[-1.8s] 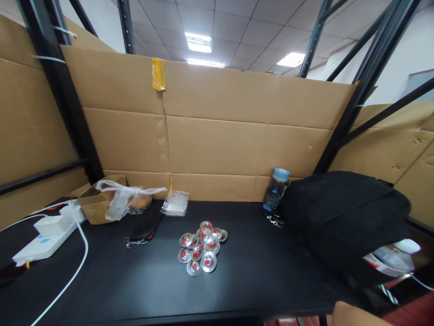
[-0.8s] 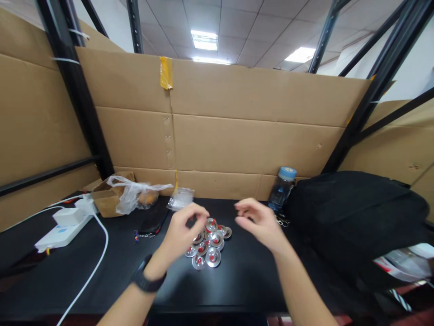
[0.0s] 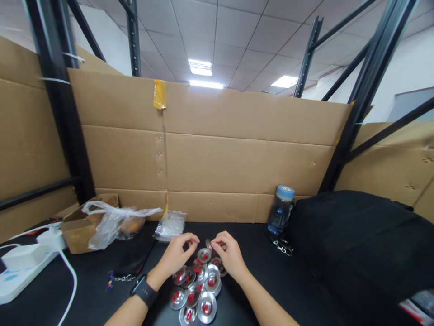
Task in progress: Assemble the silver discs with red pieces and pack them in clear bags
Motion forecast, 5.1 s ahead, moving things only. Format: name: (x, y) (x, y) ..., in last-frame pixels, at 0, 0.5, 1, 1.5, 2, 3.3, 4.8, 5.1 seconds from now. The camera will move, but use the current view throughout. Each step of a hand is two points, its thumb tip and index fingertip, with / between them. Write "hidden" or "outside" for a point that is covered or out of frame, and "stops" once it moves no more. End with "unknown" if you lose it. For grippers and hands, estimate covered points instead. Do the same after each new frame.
silver disc: (209, 245) (205, 253) (203, 255) (234, 240) (224, 242) hidden hidden hidden
silver disc: (204, 255) (204, 255) (204, 255) (204, 255) (205, 256) (233, 242) stops
silver disc: hidden hidden hidden hidden hidden (199, 265) (209, 248) (207, 251)
small red piece: (211, 245) (205, 250) (203, 250) (187, 245) hidden hidden hidden hidden
small red piece: (204, 255) (204, 255) (204, 255) (204, 255) (204, 256) (181, 247) hidden hidden
small red piece: hidden hidden hidden hidden hidden (197, 264) (210, 241) (207, 249)
left hand: (195, 245)/(199, 245) (203, 253)/(205, 254) (194, 257)/(197, 256) (191, 249)/(196, 248) (203, 254)/(204, 256) (177, 246)/(175, 250) (206, 252)/(208, 251) (200, 255)/(204, 254)
right hand: (211, 244)/(210, 248) (208, 250)/(206, 252) (206, 260)/(210, 247) (231, 245)/(232, 241) (220, 246)/(217, 244) (235, 246)/(233, 237) (209, 250)/(213, 251) (208, 253)/(213, 243)

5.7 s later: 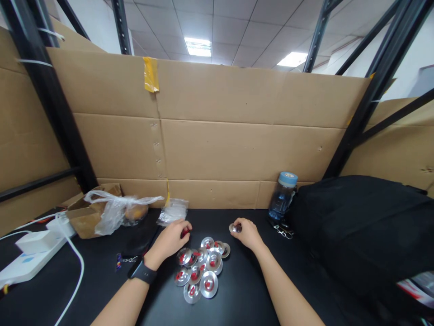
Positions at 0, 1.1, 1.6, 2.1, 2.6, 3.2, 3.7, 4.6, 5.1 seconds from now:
silver disc: (207, 244) (207, 242) (207, 241) (208, 240) (217, 230) (235, 228) (235, 229) (235, 229) hidden
silver disc: hidden hidden hidden hidden (213, 262) (213, 262) (211, 243) (207, 240) (220, 228)
small red piece: (207, 244) (206, 242) (206, 239) (206, 235) (206, 232) hidden hidden hidden hidden
small red piece: hidden hidden hidden hidden hidden (213, 262) (210, 243) (208, 239) (190, 232)
left hand: (187, 235)/(192, 233) (202, 243)/(207, 246) (202, 244)/(207, 245) (206, 240)/(208, 243) (199, 235)/(204, 233) (194, 249)/(195, 251) (204, 238)/(207, 240) (204, 241)/(207, 238) (191, 235)/(196, 232)
right hand: (235, 233)/(235, 228) (223, 236)/(219, 230) (215, 242)/(209, 234) (215, 243)/(210, 232) (216, 240)/(216, 225) (234, 234)/(234, 227) (206, 252)/(205, 240) (206, 248)/(213, 231) (218, 233)/(219, 223)

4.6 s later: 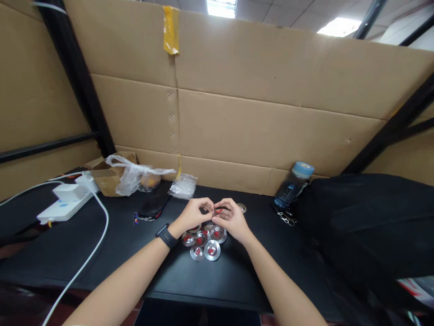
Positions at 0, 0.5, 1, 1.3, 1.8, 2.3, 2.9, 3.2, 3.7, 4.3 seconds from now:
silver disc: (215, 213) (227, 204) (240, 207) (240, 207) (242, 207) (243, 206) hidden hidden hidden hidden
silver disc: (222, 221) (222, 221) (222, 221) (222, 221) (222, 209) (215, 210) (237, 201) (240, 206) hidden hidden
silver disc: (228, 224) (228, 224) (228, 224) (228, 224) (228, 224) (228, 224) (228, 224) (228, 224) (227, 219) (224, 214)
small red piece: (217, 212) (200, 203) (194, 205) hidden hidden hidden hidden hidden hidden hidden
small red piece: hidden hidden (221, 221) (221, 221) (220, 216) (218, 210) (203, 201) (196, 203) hidden hidden
small red piece: hidden hidden hidden hidden (228, 225) (228, 225) (228, 225) (228, 225) (229, 219) (223, 213)
left hand: (212, 213)/(215, 211) (199, 206)/(205, 205) (196, 207)/(199, 207) (201, 206)/(203, 207) (216, 214)/(219, 210) (217, 213)/(215, 204) (203, 204)/(206, 203) (196, 205)/(198, 205) (211, 210)/(215, 212) (222, 215)/(224, 216)
right hand: (214, 219)/(221, 206) (225, 209)/(227, 200) (239, 211)/(238, 207) (225, 218)/(222, 211) (224, 205)/(225, 205) (215, 216)/(217, 208) (234, 204)/(235, 200) (239, 208)/(238, 206) (231, 218)/(226, 221) (224, 209)/(222, 209)

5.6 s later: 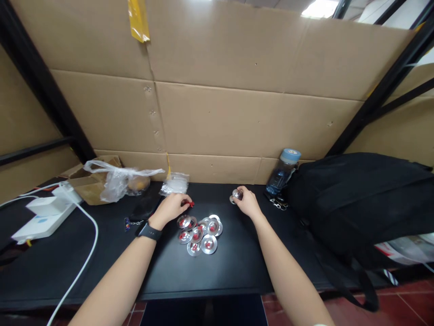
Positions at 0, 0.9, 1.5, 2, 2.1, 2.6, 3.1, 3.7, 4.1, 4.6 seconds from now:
silver disc: (191, 222) (186, 218) (207, 214) (212, 201) (211, 201) (220, 193) (232, 198) (234, 199) (234, 199) hidden
silver disc: (184, 222) (184, 222) (184, 222) (184, 222) (184, 222) (184, 222) (184, 222) (191, 219) (203, 207) (227, 195)
small red piece: hidden (185, 215) (208, 212) (213, 203) (212, 204) (200, 201) hidden hidden hidden hidden
small red piece: hidden hidden hidden hidden hidden (190, 224) (190, 224) (191, 219) (202, 208) (191, 198)
left hand: (189, 204)/(193, 203) (189, 215)/(190, 218) (208, 209)/(211, 210) (205, 199)/(207, 195) (204, 199)/(204, 195) (199, 204)/(199, 204) (190, 218)/(190, 217) (189, 220)/(190, 222) (201, 207)/(202, 209) (186, 200)/(188, 202)
right hand: (234, 199)/(236, 190) (228, 201)/(227, 195) (206, 221)/(209, 211) (211, 212)/(211, 196) (210, 211)/(212, 195) (218, 202)/(220, 192) (231, 202)/(232, 196) (226, 202)/(224, 191) (200, 221)/(202, 200) (222, 202)/(224, 193)

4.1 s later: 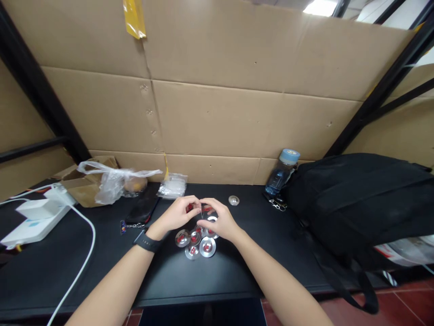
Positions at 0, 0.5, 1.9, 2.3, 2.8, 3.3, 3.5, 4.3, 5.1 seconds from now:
silver disc: (201, 211) (226, 196) (234, 199) (234, 199) (234, 199) hidden hidden hidden hidden
silver disc: (182, 238) (182, 238) (205, 208) (208, 204) (208, 207) (225, 195) (233, 197) hidden hidden
silver disc: hidden hidden hidden hidden hidden (201, 228) (201, 228) (208, 225) (230, 197)
small red piece: (201, 210) (189, 199) hidden hidden hidden hidden hidden hidden hidden
small red piece: (180, 238) (180, 238) (204, 205) (211, 200) (210, 205) (190, 200) (186, 204) hidden hidden
small red piece: hidden hidden hidden hidden hidden hidden (200, 228) (209, 224) (190, 202)
left hand: (200, 209)/(200, 211) (184, 201)/(186, 203) (200, 204)/(201, 203) (206, 209)/(207, 208) (208, 210)/(209, 209) (191, 202)/(194, 204) (183, 205)/(186, 206) (209, 223)/(209, 225) (187, 203)/(187, 205)
right hand: (199, 224)/(200, 202) (220, 203)/(223, 194) (201, 216)/(206, 209) (208, 213)/(217, 206) (210, 214)/(221, 203) (222, 201)/(227, 195) (231, 203)/(232, 195) (221, 207)/(220, 199) (226, 204)/(229, 195)

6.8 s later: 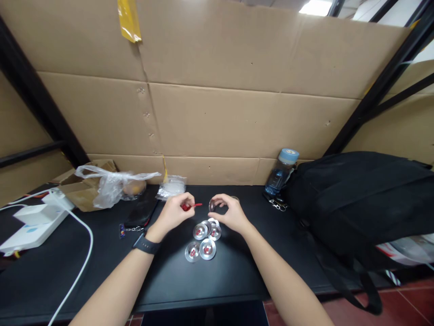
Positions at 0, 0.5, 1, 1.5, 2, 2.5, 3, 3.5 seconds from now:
silver disc: (212, 206) (234, 199) (233, 201) (233, 201) (233, 201) hidden hidden hidden
silver disc: (200, 232) (200, 232) (203, 229) (209, 220) (208, 211) (226, 194) (233, 200) (231, 201)
small red piece: (199, 233) (199, 233) (201, 227) (207, 217) (209, 211) (190, 202) (190, 211) hidden
left hand: (193, 209)/(193, 207) (189, 212)/(193, 212) (203, 227)/(206, 229) (208, 216)/(211, 216) (204, 212)/(205, 211) (192, 205)/(195, 204) (198, 216)/(200, 213) (204, 227)/(206, 229)
right hand: (211, 215)/(213, 200) (232, 203)/(232, 197) (222, 210)/(222, 199) (205, 230)/(204, 217) (206, 219)/(204, 205) (221, 200)/(223, 190) (233, 205)/(234, 198) (224, 207)/(222, 198)

